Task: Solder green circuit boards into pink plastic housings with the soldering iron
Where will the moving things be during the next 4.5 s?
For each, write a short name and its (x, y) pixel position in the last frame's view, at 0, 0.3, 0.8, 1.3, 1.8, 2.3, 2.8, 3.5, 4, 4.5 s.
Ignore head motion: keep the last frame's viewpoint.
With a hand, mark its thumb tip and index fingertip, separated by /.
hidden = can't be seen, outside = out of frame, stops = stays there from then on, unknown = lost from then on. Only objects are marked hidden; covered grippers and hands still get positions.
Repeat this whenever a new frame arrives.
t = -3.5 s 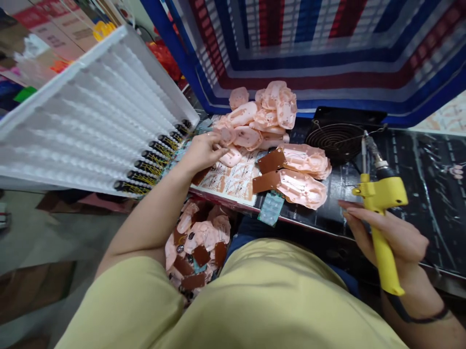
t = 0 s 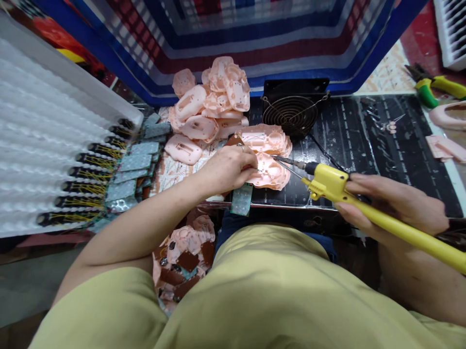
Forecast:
yellow soldering iron: (342, 192) (340, 191) (336, 185) (332, 184) (343, 183) outside (421, 153) hidden hidden (411, 169)
stack of pink housings with circuit boards: (269, 173) (270, 173) (270, 173) (270, 174) (270, 172) (268, 170) (259, 173) (255, 178) (259, 184) (251, 182)
stack of pink housings with circuit boards: (264, 139) (264, 139) (264, 139) (264, 139) (264, 139) (264, 139) (264, 139) (261, 146) (261, 150) (239, 141)
left hand: (256, 171)/(253, 172) (257, 172)/(253, 172) (252, 165)/(255, 166) (255, 165)/(254, 165) (256, 165)/(253, 166) (257, 165)/(253, 166) (230, 147)/(230, 132) (257, 152)/(246, 144) (255, 164)/(247, 157) (243, 157)/(246, 142)
right hand: (338, 200)/(364, 175) (331, 202)/(348, 188) (327, 196)/(348, 167) (325, 195)/(339, 195) (343, 194)/(360, 184) outside (434, 148)/(411, 161) (264, 193)/(265, 172) (268, 192)/(268, 177) (269, 189)/(266, 174)

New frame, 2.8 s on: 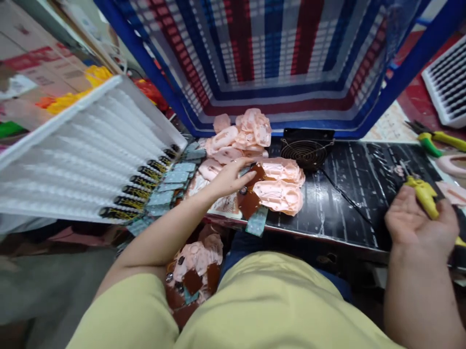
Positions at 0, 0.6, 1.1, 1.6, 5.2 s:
yellow soldering iron: (425, 197) hidden hidden (413, 209) hidden
stack of pink housings with circuit boards: (275, 197) (271, 202) (274, 207) (267, 205) hidden
stack of pink housings with circuit boards: (280, 171) (277, 175) (277, 179) (259, 170) hidden
left hand: (254, 172)/(254, 161) (274, 179)/(265, 172) (272, 189)/(265, 182) (263, 182)/(266, 170) (176, 324)/(154, 321)
right hand: (438, 194)/(421, 204) (278, 216)/(281, 197) (282, 215)/(283, 202) (282, 213)/(281, 199) (205, 259)/(199, 251)

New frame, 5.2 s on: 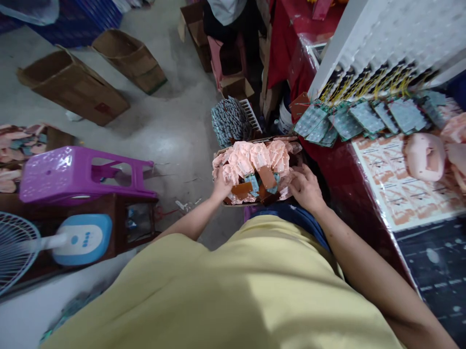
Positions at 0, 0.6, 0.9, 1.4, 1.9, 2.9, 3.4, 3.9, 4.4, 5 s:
single pink housing with circuit board: (229, 173) (224, 172) (221, 172) (206, 153) (220, 153) (224, 157) hidden hidden hidden hidden
right hand: (290, 184)/(291, 173) (291, 194)/(291, 183) (293, 196)/(292, 186) (293, 198)/(294, 189) (291, 203)/(291, 194) (293, 201)/(292, 194) (299, 204)/(298, 197) (356, 251)/(354, 239) (451, 322)/outside (410, 317)/(417, 291)

